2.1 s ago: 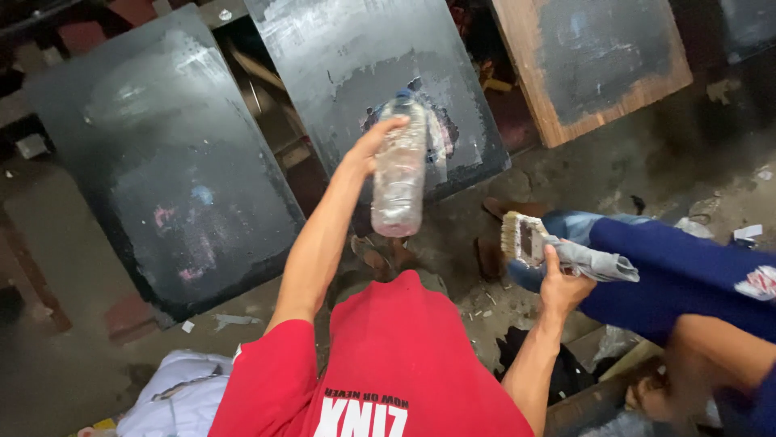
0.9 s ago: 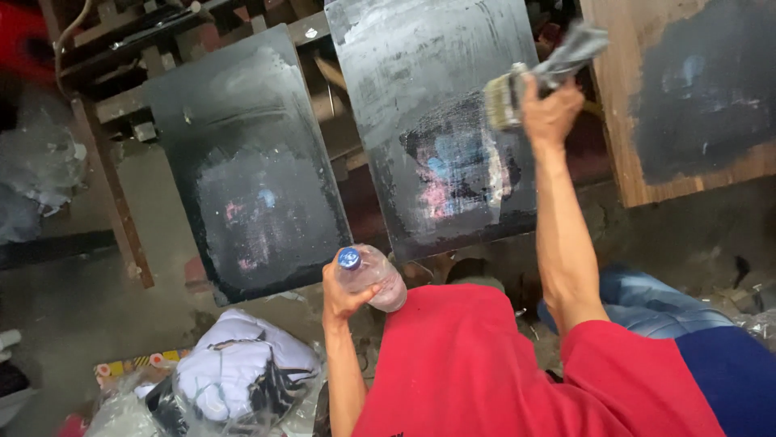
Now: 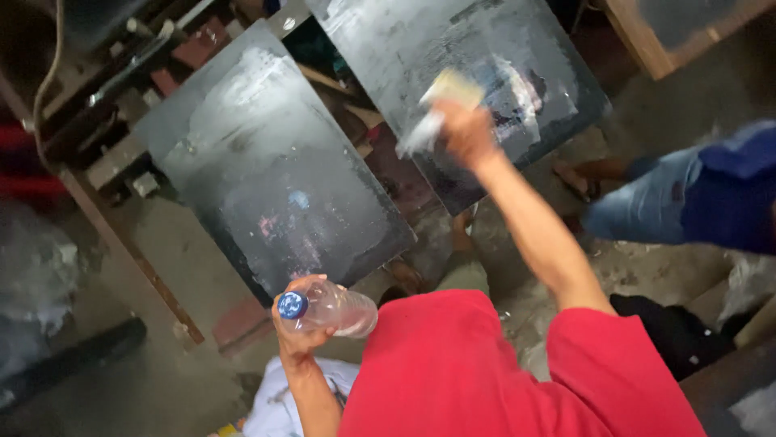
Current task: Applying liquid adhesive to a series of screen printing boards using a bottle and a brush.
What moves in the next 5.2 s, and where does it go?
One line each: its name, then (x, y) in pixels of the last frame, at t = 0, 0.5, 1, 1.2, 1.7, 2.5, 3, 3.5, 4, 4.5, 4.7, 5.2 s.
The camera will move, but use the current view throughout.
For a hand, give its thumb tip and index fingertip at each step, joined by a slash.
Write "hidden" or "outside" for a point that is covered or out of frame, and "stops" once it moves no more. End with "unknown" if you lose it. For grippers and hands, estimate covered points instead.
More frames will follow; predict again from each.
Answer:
clear plastic bottle with blue cap: (330, 311) (328, 319) (373, 259) (400, 239) (416, 206) (484, 158) (420, 220) (323, 286) (304, 282) (304, 262) (308, 259) (268, 276)
wide brush with gray wrapped handle: (439, 112) (595, 51) (600, 91) (575, 102) (570, 107) (653, 121) (443, 140) (434, 89) (439, 130) (535, 73) (436, 23) (637, 125)
left hand: (335, 328)/(320, 280) (327, 338)/(317, 287) (377, 278)/(363, 234) (393, 248)/(384, 203) (418, 189)/(410, 156) (502, 108)/(495, 114) (442, 231)/(408, 193) (328, 296)/(284, 271) (307, 291)/(262, 282) (307, 265)/(264, 252) (309, 264)/(267, 249) (262, 286)/(228, 265)
right hand: (447, 100)/(439, 96) (579, 60)/(594, 60) (580, 98)/(616, 100) (568, 107)/(563, 109) (564, 112)/(578, 123) (625, 110)/(647, 108) (449, 137)/(457, 136) (435, 91)/(429, 76) (448, 132)/(426, 133) (516, 74)/(531, 88) (439, 23)/(440, 14) (625, 115)/(642, 132)

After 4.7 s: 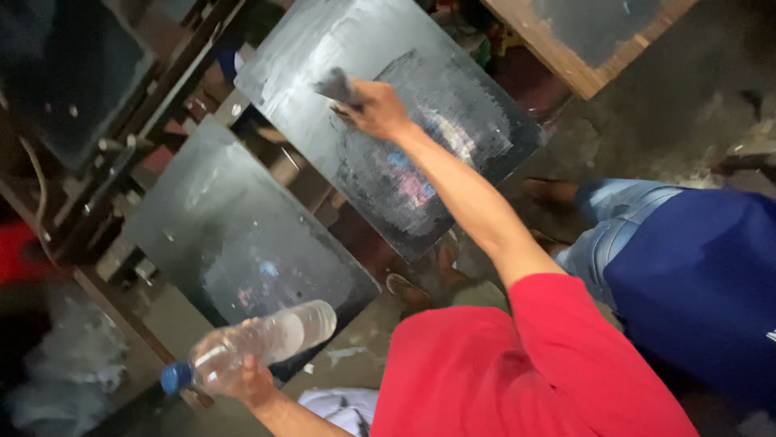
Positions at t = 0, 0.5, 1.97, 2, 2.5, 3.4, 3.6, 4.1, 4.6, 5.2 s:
clear plastic bottle with blue cap: (252, 346) (231, 359) (288, 328) (291, 331) (345, 329) (257, 411) (235, 431) outside outside outside
wide brush with gray wrapped handle: (343, 97) (574, 143) (414, 366) (410, 360) (423, 342) (265, 315) (212, 335) (182, 305) (212, 265) (258, 356)
left hand: (251, 353)/(214, 344) (225, 370)/(192, 357) (253, 300)/(277, 292) (256, 304)/(282, 296) (313, 298)/(335, 292) (266, 417)/(255, 390) outside/(233, 409) outside/(179, 430) outside/(180, 424) outside/(195, 421)
right hand: (345, 98)/(346, 88) (560, 135)/(581, 149) (403, 358)/(416, 364) (400, 353)/(412, 360) (412, 336)/(422, 341) (265, 315)/(260, 315) (215, 335)/(216, 334) (179, 300)/(177, 294) (211, 266)/(211, 270) (256, 364)/(252, 358)

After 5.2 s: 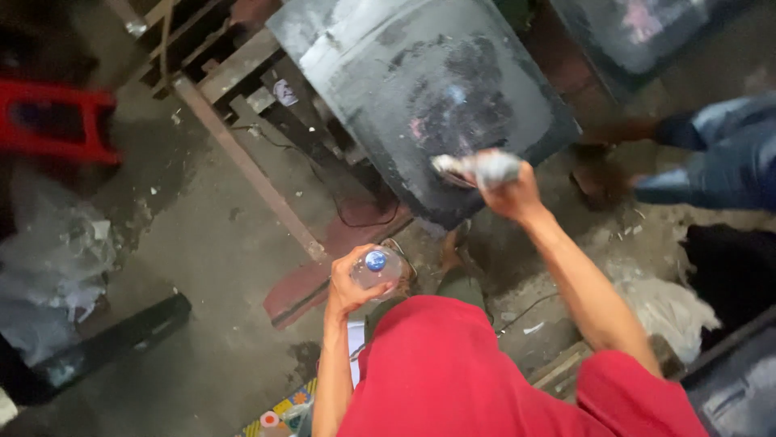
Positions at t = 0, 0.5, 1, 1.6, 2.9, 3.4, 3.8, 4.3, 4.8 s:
clear plastic bottle with blue cap: (378, 269) (385, 274) (387, 259) (394, 258) (340, 308) (362, 295) (379, 286) stops
wide brush with gray wrapped handle: (478, 169) (577, 92) (549, 143) outside (517, 41) (541, 82) (422, 228) (503, 176) (507, 68)
left hand: (391, 285)/(377, 250) (398, 285)/(383, 255) (402, 273)/(383, 242) (402, 266)/(372, 246) (354, 322)/(337, 287) (376, 314)/(355, 275) (391, 304)/(373, 270) (388, 297)/(372, 262) (385, 297)/(369, 262)
right hand: (469, 181)/(470, 172) (553, 97)/(562, 100) (535, 150)/(542, 150) outside (498, 32)/(513, 37) (530, 77)/(566, 82) (432, 229)/(427, 212) (500, 175)/(492, 165) (497, 70)/(502, 65)

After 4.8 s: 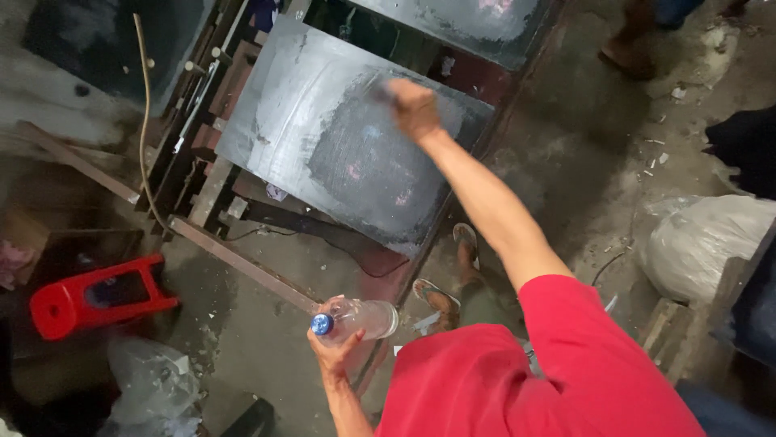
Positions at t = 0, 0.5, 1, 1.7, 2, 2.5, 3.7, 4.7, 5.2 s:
clear plastic bottle with blue cap: (355, 319) (406, 265) (561, 151) (622, 154) (621, 202) (670, 425) outside (608, 430) outside
wide brush with gray wrapped handle: (388, 93) (520, 183) (646, 227) (608, 321) (500, 371) outside outside outside outside
left hand: (363, 328)/(342, 301) (413, 281)/(396, 241) (579, 168)/(558, 135) (625, 170)/(634, 127) (617, 219)/(646, 180) outside/(735, 426) outside outside outside
right hand: (382, 99)/(384, 93) (509, 187)/(516, 179) (631, 230)/(644, 237) (600, 314)/(598, 330) (501, 359)/(490, 366) outside outside outside outside

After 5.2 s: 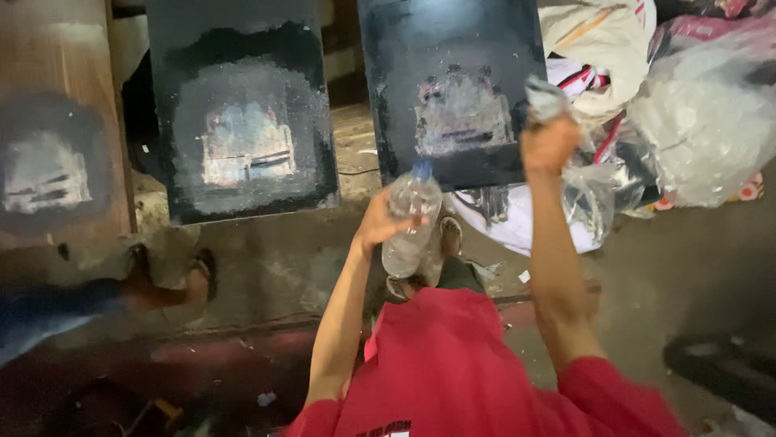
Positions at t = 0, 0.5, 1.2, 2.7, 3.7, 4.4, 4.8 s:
clear plastic bottle with blue cap: (411, 221) (326, 256) (280, 211) (245, 244) (381, 196) (492, 182) (486, 160)
wide brush with gray wrapped handle: (544, 103) (547, 45) (446, 14) (539, 143) (519, 13) (612, 251) (622, 260)
left hand: (428, 221)/(421, 191) (340, 260)/(328, 235) (295, 217)/(283, 193) (254, 260)/(256, 225) (383, 206)/(368, 173) (500, 124)/(499, 135) (502, 107)/(503, 126)
right hand: (530, 118)/(542, 118) (522, 50)/(537, 56) (438, 55)/(454, 24) (518, 132)/(527, 155) (513, 34)/(519, 32) (593, 242)/(605, 241) (600, 250)/(610, 251)

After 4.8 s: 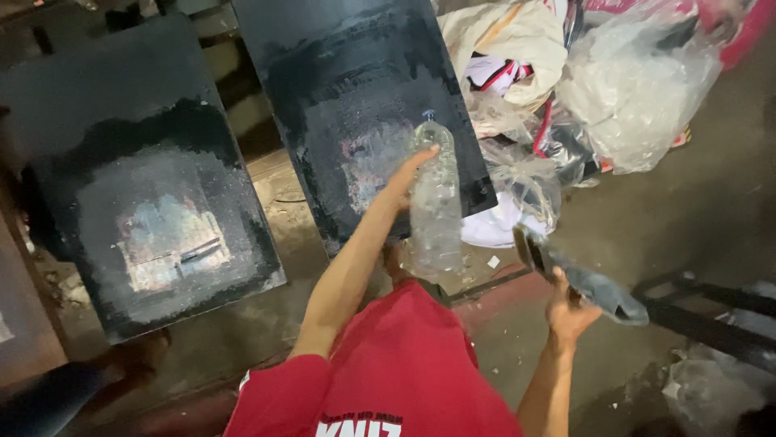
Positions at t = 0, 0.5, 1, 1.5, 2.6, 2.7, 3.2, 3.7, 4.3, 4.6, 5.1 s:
clear plastic bottle with blue cap: (434, 198) (384, 232) (307, 277) (259, 317) (201, 337) (189, 332) (215, 284) (140, 272) (225, 287) (197, 314) (175, 346)
wide brush with gray wrapped handle: (577, 278) (464, 133) (474, 185) (417, 36) (359, 261) (380, 266) (394, 357) (383, 360) (383, 340) (357, 328) (298, 268)
left hand: (438, 147)/(445, 157) (400, 232)/(397, 204) (316, 285)/(298, 249) (265, 328)/(232, 299) (175, 341)/(158, 320) (155, 327)/(156, 308) (174, 244)/(200, 239) (91, 241)/(119, 238) (177, 252)/(212, 244) (154, 280)/(183, 270) (181, 335)/(179, 310)
right hand: (556, 270)/(565, 270) (455, 127)/(476, 133) (484, 182)/(470, 174) (414, 46)/(433, 44) (370, 273)/(359, 259) (383, 273)/(382, 269) (379, 353)/(403, 347) (366, 359)/(385, 353) (367, 337)/(382, 330) (348, 333)/(356, 318) (284, 278)/(296, 270)

